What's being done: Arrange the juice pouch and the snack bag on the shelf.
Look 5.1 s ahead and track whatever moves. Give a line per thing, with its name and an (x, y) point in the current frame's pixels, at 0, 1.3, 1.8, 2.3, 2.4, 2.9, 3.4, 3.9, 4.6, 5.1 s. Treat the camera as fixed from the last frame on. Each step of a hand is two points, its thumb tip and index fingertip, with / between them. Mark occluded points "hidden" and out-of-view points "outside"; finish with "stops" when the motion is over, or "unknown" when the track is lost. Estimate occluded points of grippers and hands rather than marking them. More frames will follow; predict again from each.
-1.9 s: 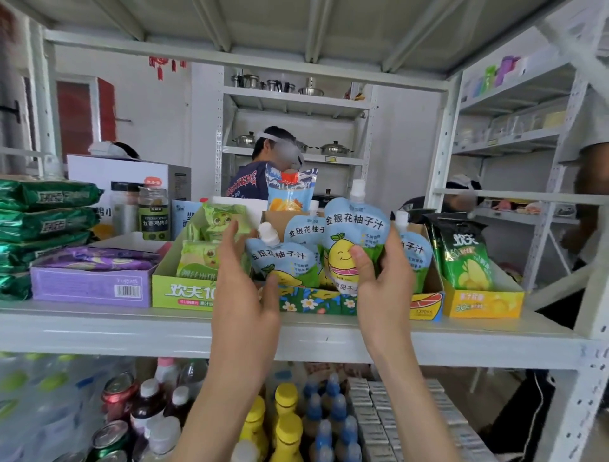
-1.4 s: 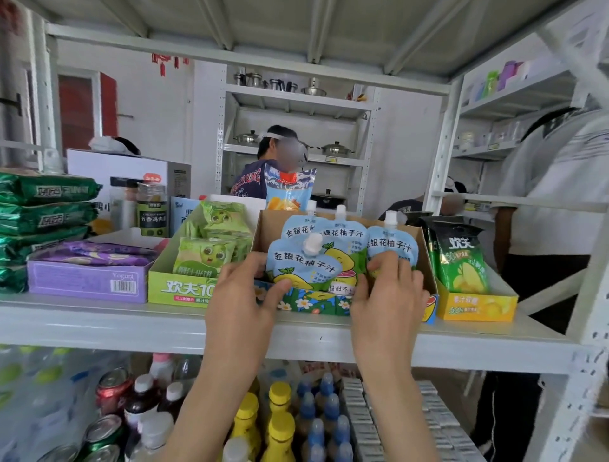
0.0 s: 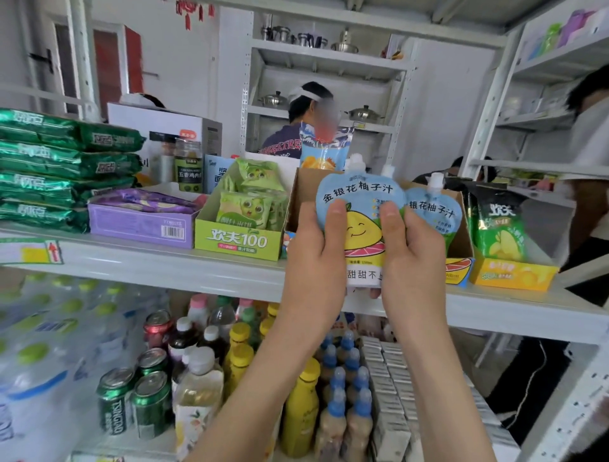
blue pomelo juice pouch: (360, 227) (344, 246) (360, 236) (320, 226) (308, 219) (310, 200) (310, 185) (310, 181) (314, 185) (295, 184)
blue pomelo juice pouch: (352, 185) (352, 185) (352, 185) (352, 185) (352, 185) (352, 185) (352, 185) hidden hidden (396, 69)
left hand: (338, 201)/(344, 218) (289, 196)/(350, 200) unknown
right hand: (391, 201)/(382, 242) (352, 220)/(343, 191) (393, 208)/(369, 198) (355, 206)/(350, 246) (352, 213)/(342, 245) (387, 227)/(371, 225) (429, 218)/(408, 215) (407, 138)/(391, 134) (355, 177)/(361, 173) (477, 45)/(472, 42)

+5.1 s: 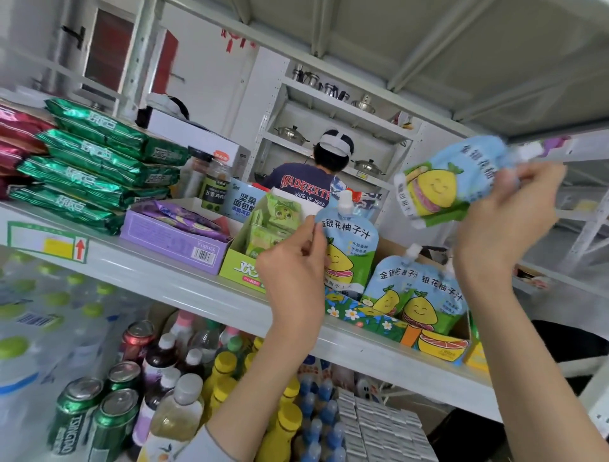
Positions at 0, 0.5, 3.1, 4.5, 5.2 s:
blue pomelo juice pouch: (344, 248) (355, 245) (335, 263) (335, 263) (335, 293)
blue pomelo juice pouch: (455, 181) (406, 261) (507, 324) (430, 299) (445, 314)
left hand: (317, 224)/(322, 220) (346, 235)/(352, 225) (491, 332)/(514, 311) (387, 225)/(373, 249) (354, 306)/(357, 291)
right hand: (517, 178)/(513, 173) (459, 227)/(449, 232) (541, 300)/(506, 309) (455, 316)/(469, 303) (429, 320)/(448, 306)

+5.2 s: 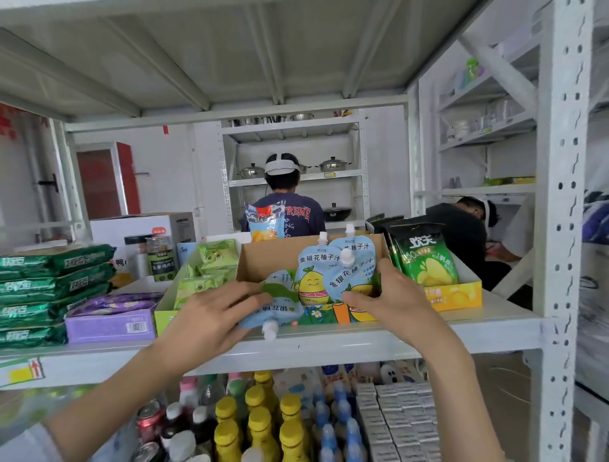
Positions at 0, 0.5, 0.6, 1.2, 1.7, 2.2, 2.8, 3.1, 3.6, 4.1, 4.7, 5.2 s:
blue pomelo juice pouch: (273, 305) (284, 273) (292, 273) (303, 273) (290, 268) stops
blue pomelo juice pouch: (351, 281) (362, 264) (360, 264) (349, 257) (350, 258) (353, 255) (349, 275) stops
blue pomelo juice pouch: hidden hidden hidden hidden hidden (256, 255) (260, 279) (329, 233) (263, 260) (226, 281) (268, 268) (248, 295)
left hand: (261, 313)/(265, 298) (276, 248)/(280, 250) (284, 247)/(288, 246) (294, 245)/(298, 253) (257, 284)/(267, 273) (255, 218)/(250, 210) (227, 229)/(227, 222) (214, 288)/(222, 280) (231, 271)/(264, 259) (193, 280)/(231, 271) (259, 295)/(260, 261) (225, 280)/(226, 273)
right hand: (343, 293)/(362, 271) (355, 275)/(387, 247) (359, 277)/(381, 250) (330, 259)/(351, 254) (302, 283)/(355, 259) (306, 283)/(355, 256) (245, 295)/(265, 265) (316, 245)/(331, 239) (258, 285)/(267, 250) (218, 311)/(221, 282) (266, 291)/(271, 269) (240, 289)/(281, 275)

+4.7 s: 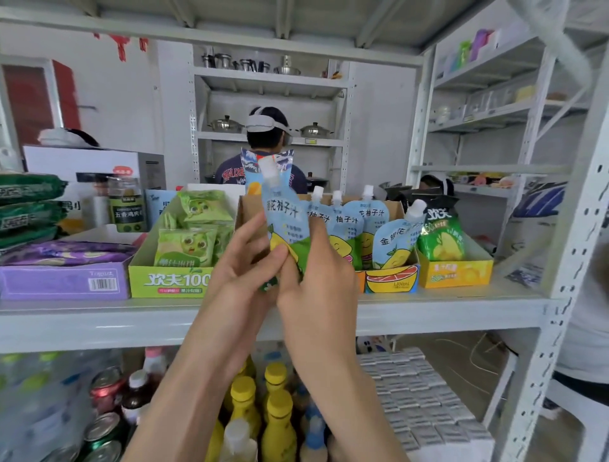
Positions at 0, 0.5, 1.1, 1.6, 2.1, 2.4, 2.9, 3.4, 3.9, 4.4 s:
blue pomelo juice pouch: (396, 244) (396, 244) (396, 244) (396, 244) (396, 244) (382, 225) (377, 225) (390, 239) (369, 221) (382, 229)
blue pomelo juice pouch: (285, 224) (258, 254) (272, 239) (270, 227) (249, 223) (252, 227) (262, 223) stops
left hand: (283, 254)/(282, 213) (236, 232)/(237, 224) (243, 233)/(254, 215) (260, 235)/(248, 188) (268, 262)/(291, 240) (264, 269)/(256, 231) (284, 259)/(285, 228) (274, 264)/(289, 259) (269, 266)/(286, 244) (241, 241)/(259, 217)
right hand: (286, 250)/(294, 224) (259, 244)/(302, 233) (282, 246)/(295, 227) (299, 237)/(313, 207) (375, 246)/(366, 225) (379, 246)/(370, 230) (378, 255)/(370, 230) (437, 248)/(404, 229) (359, 252)/(346, 226) (306, 185)/(298, 171)

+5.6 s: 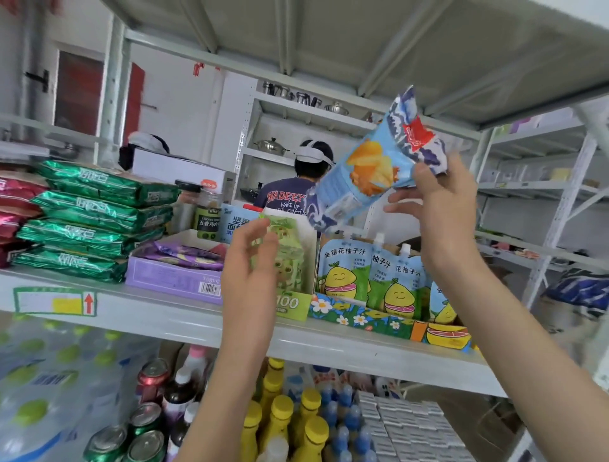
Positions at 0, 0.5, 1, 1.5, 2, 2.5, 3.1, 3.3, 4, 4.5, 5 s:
blue yam chips bag: (373, 167) (377, 305) (395, 277) (417, 290) (378, 265) (385, 270) (379, 259) (370, 240) (344, 195) (335, 217) (351, 216)
left hand: (268, 234)/(274, 221) (379, 314)/(375, 294) (392, 273)/(392, 272) (404, 279)/(387, 260) (357, 264)/(381, 264) (358, 264)/(382, 270) (353, 269)/(355, 259) (342, 258)/(339, 242) (256, 268)/(273, 264) (258, 262)/(273, 256) (229, 257)/(249, 254)
right hand: (420, 169)/(414, 163) (434, 275)/(439, 302) (414, 290)/(413, 296) (440, 305)/(438, 305) (429, 301)/(416, 288) (412, 301)/(406, 276) (373, 301)/(406, 250) (363, 269)/(382, 233) (334, 218)/(353, 200) (340, 213)/(367, 202) (270, 266)/(283, 245)

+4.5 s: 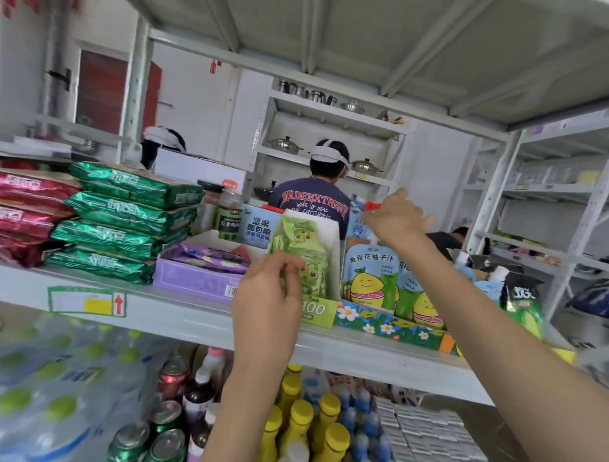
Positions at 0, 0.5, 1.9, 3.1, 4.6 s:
blue yam chips bag: (362, 221) (378, 221) stops
green rice cracker packet: (306, 273) (304, 269) (384, 276) (317, 268) (263, 269)
left hand: (288, 268)/(303, 262) (259, 262)/(280, 260) (333, 259)/(363, 272) (325, 267)/(315, 261) (251, 253)/(253, 255)
right hand: (366, 217)/(394, 207) (296, 271)/(309, 249) (393, 256)/(391, 243) (353, 253)/(345, 244) (294, 270)/(304, 250)

